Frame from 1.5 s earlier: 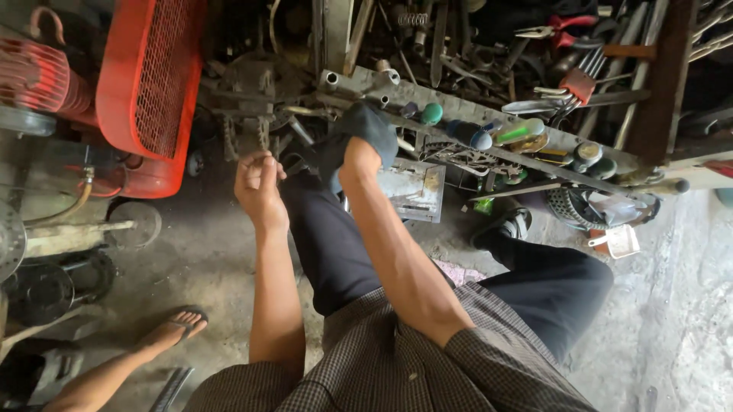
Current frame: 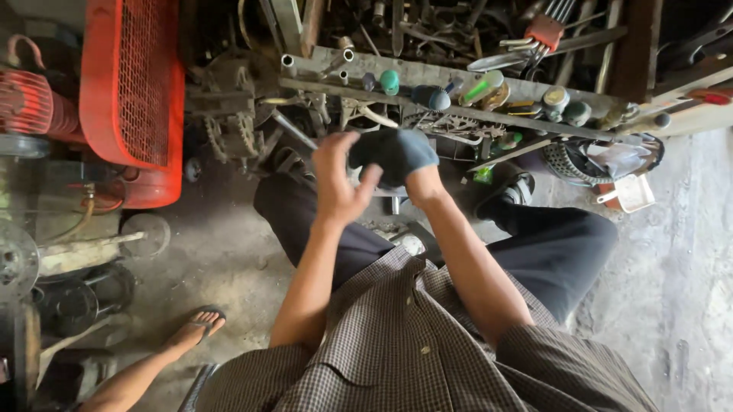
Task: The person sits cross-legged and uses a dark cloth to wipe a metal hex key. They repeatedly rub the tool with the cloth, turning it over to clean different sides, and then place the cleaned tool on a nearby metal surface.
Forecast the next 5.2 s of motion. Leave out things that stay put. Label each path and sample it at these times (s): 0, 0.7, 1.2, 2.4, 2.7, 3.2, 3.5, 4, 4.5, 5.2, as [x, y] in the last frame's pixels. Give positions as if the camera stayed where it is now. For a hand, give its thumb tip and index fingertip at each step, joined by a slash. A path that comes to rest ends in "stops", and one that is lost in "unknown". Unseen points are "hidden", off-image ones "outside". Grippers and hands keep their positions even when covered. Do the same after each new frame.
dark cloth: [393, 153] [316, 106] [311, 115] [315, 108] [359, 119] [395, 120] [390, 114] [425, 125] [441, 125] [456, 138]
left hand: [373, 167]/[353, 136] [319, 168]/[290, 139] [294, 173]/[281, 153] [298, 171]/[295, 152] [298, 171]/[294, 151] [306, 168]/[302, 147] [311, 166]/[307, 146] [315, 168]/[311, 147] [328, 168]/[321, 149] [466, 101]/[467, 83]
right hand: [394, 147]/[376, 145] [326, 137]/[329, 129] [327, 140]/[336, 143] [339, 138]/[344, 140] [378, 139]/[376, 129] [418, 144]/[412, 126] [410, 137]/[397, 102] [443, 147]/[426, 114] [461, 148]/[438, 127] [478, 151]/[457, 128]

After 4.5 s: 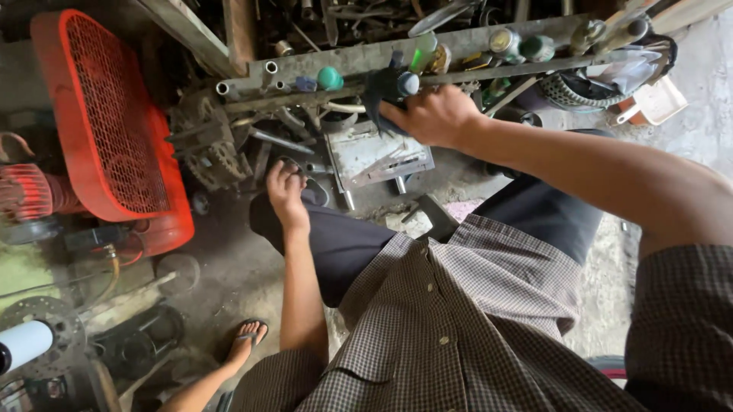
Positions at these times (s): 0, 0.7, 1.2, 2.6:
dark cloth: [381, 101] [399, 108] [408, 112] [450, 110]
screwdriver with thick dark blue handle: [405, 84] [364, 73] [353, 71] [349, 71]
left hand: [296, 179]/[285, 163] [379, 72]/[369, 55] [381, 73]/[354, 25] [315, 179]/[300, 169]
right hand: [409, 116]/[379, 103] [426, 113]/[397, 98] [429, 119]/[407, 88] [470, 119]/[465, 83]

